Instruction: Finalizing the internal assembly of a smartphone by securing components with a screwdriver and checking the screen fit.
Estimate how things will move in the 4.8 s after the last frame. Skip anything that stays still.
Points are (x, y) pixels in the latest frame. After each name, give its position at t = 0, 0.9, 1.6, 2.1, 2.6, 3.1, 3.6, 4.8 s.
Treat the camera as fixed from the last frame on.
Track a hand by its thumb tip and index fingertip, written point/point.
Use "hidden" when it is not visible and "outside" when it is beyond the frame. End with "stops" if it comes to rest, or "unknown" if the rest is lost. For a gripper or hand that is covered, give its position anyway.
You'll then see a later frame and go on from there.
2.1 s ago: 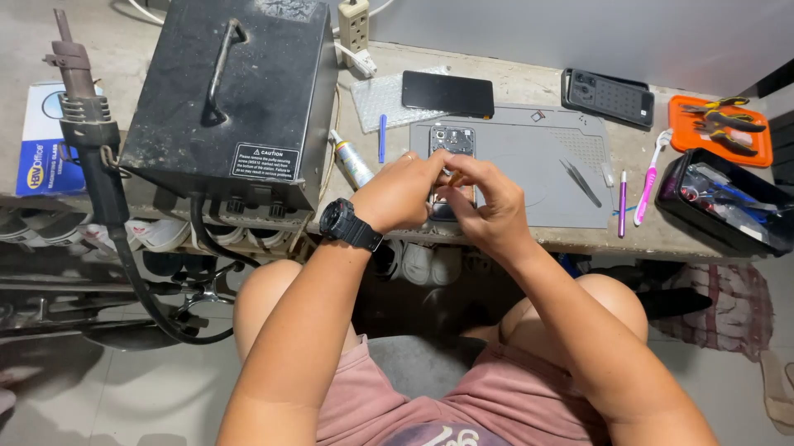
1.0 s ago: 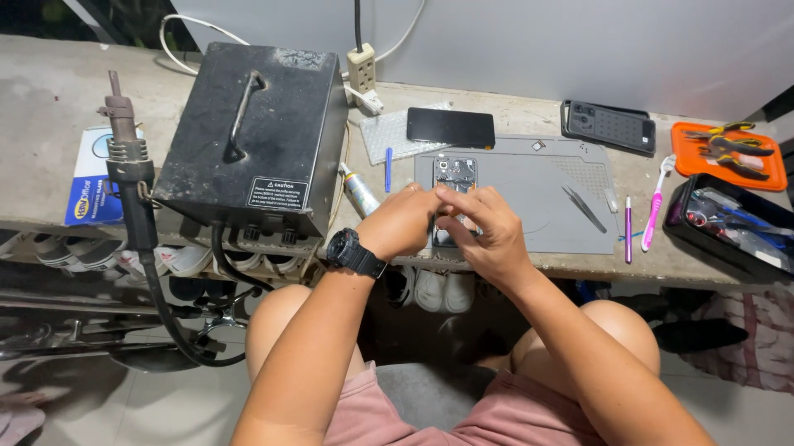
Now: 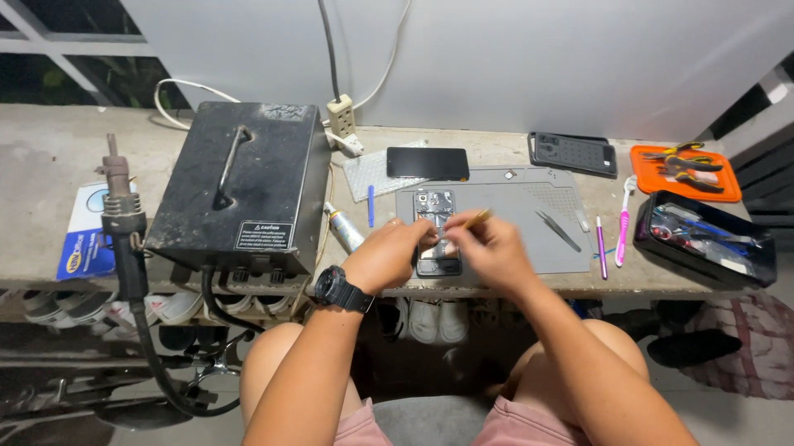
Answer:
gold precision screwdriver: (469, 224) (595, 168) (594, 171) (584, 171) (580, 169) (579, 168) (576, 167) (582, 163)
left hand: (401, 257)/(431, 236) (416, 251)/(431, 244) (419, 247)/(429, 245) (420, 248)/(428, 247) (421, 248)/(428, 247) (424, 244)/(430, 244) (425, 246)/(429, 245) (419, 250)/(429, 246)
right hand: (450, 228)/(446, 220) (574, 174)/(575, 167) (578, 179)/(579, 169) (567, 179)/(568, 168) (566, 178)/(566, 169) (560, 176)/(562, 169) (561, 173)/(562, 168) (568, 171)/(566, 165)

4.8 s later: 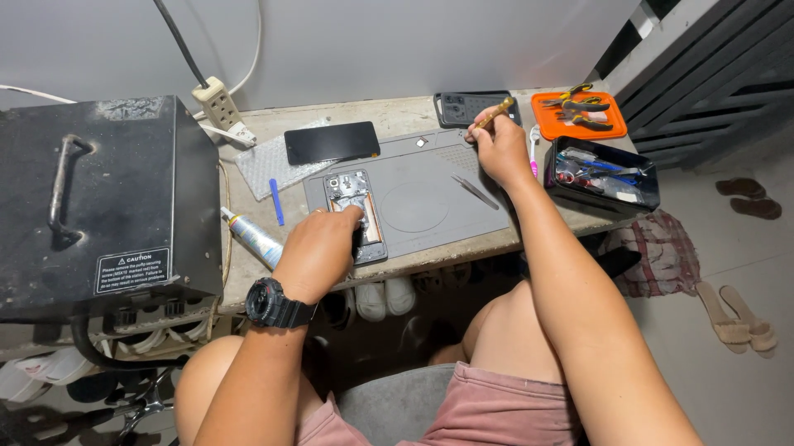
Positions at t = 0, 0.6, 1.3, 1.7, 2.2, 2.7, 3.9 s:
gold precision screwdriver: (490, 119) (452, 155) (369, 247) (367, 248) (365, 250) (355, 241) (343, 245)
right hand: (478, 129)/(476, 122) (428, 171)/(431, 161) (352, 258)/(345, 255) (351, 259)/(345, 255) (350, 260)/(343, 257) (351, 259)/(355, 204) (342, 245)/(326, 220)

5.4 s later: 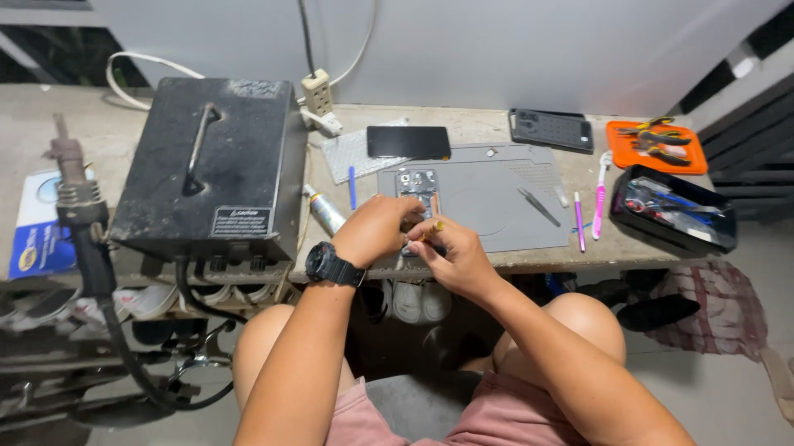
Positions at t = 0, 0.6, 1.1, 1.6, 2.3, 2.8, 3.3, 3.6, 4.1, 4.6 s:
gold precision screwdriver: (426, 234) (582, 143) (569, 139) (568, 138) (568, 137) (567, 137) (567, 136) (567, 138) (551, 140) (563, 139)
right hand: (409, 243)/(408, 235) (558, 146)/(565, 138) (549, 146)/(555, 137) (548, 144)/(554, 136) (546, 144)/(554, 136) (545, 144)/(552, 136) (546, 144)/(552, 136) (546, 146)/(551, 139) (535, 151)/(539, 144) (546, 148)/(546, 140)

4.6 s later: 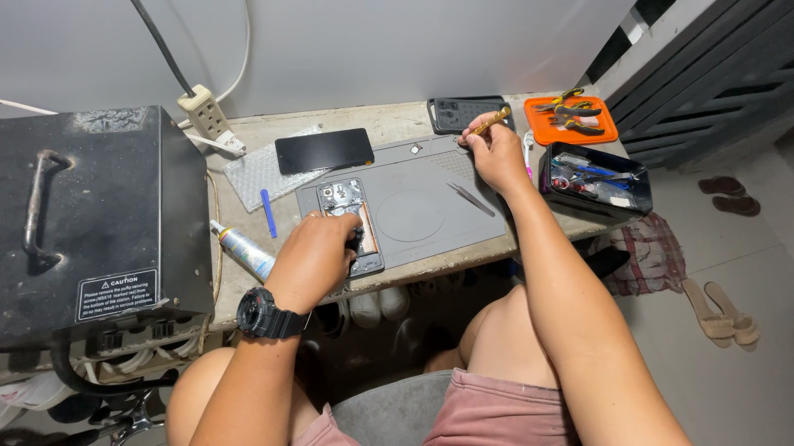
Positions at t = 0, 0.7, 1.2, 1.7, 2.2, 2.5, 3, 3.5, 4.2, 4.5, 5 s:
gold precision screwdriver: (485, 125) (482, 126) (485, 124) (484, 123) (485, 124) (444, 159) (396, 223) (390, 225) (383, 232) (382, 233) (366, 231)
left hand: (348, 257)/(351, 240) (347, 257)/(351, 240) (348, 258)/(351, 241) (348, 257)/(350, 240) (346, 257)/(349, 243) (344, 245)/(350, 237) (343, 243)/(352, 234) (340, 246)/(355, 236) (336, 247)/(353, 240) (338, 247)/(354, 239) (326, 251)/(348, 227)
right hand: (470, 136)/(469, 129) (468, 138)/(466, 131) (468, 136)/(468, 127) (466, 136)/(467, 128) (465, 135)/(467, 125) (421, 177)/(423, 165) (372, 247)/(370, 233) (367, 244)/(366, 233) (364, 251)/(359, 239) (367, 251)/(362, 239) (362, 251)/(368, 192)

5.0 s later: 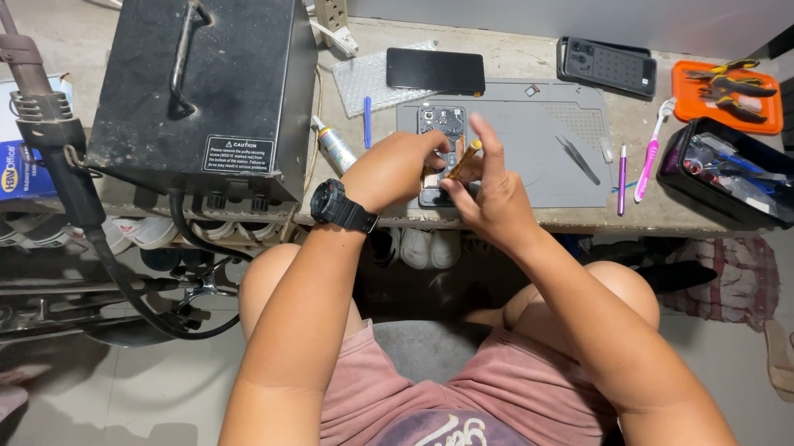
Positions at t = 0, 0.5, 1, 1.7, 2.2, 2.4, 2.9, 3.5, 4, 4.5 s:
gold precision screwdriver: (464, 162) (457, 166) (454, 169) (451, 163) (453, 161) (448, 165) (551, 124) (607, 105) (630, 71) (619, 78)
left hand: (415, 173)/(443, 155) (416, 173)/(442, 156) (419, 174)/(442, 158) (408, 179)/(442, 158) (419, 177)/(441, 169) (427, 177)/(434, 179) (457, 180)/(462, 158) stops
right hand: (452, 182)/(480, 120) (450, 171)/(451, 135) (454, 163)/(443, 133) (448, 168)/(440, 141) (449, 170)/(444, 136) (444, 172)/(435, 141) (554, 111)/(559, 95) (613, 95)/(619, 93) (602, 72)/(623, 61) (596, 82)/(604, 73)

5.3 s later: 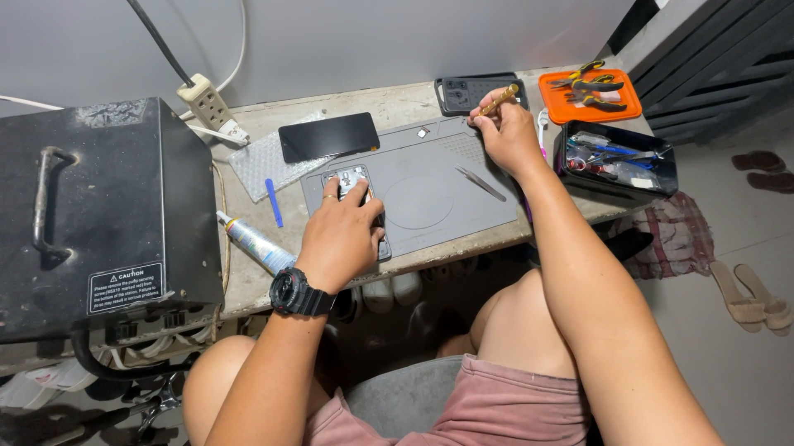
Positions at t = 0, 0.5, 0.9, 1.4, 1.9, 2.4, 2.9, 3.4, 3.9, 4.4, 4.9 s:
gold precision screwdriver: (494, 105) (493, 103) (495, 102) (493, 101) (496, 100) (405, 228) (394, 236) (392, 239) (383, 242) (376, 239) (375, 239)
left hand: (378, 232)/(375, 214) (378, 232)/(376, 215) (378, 232)/(376, 215) (377, 231)/(376, 215) (344, 223)/(380, 213) (348, 221)/(379, 211) (346, 221)/(379, 210) (348, 220)/(380, 211) (352, 220)/(381, 209) stops
right hand: (479, 118)/(482, 106) (477, 116)/(481, 106) (478, 114)/(481, 105) (477, 112)/(480, 103) (473, 111)/(479, 104) (381, 247)/(383, 237) (379, 250)/(376, 243) (376, 252)/(370, 245) (374, 257)/(359, 226) (377, 242)/(362, 211) (370, 245)/(357, 219)

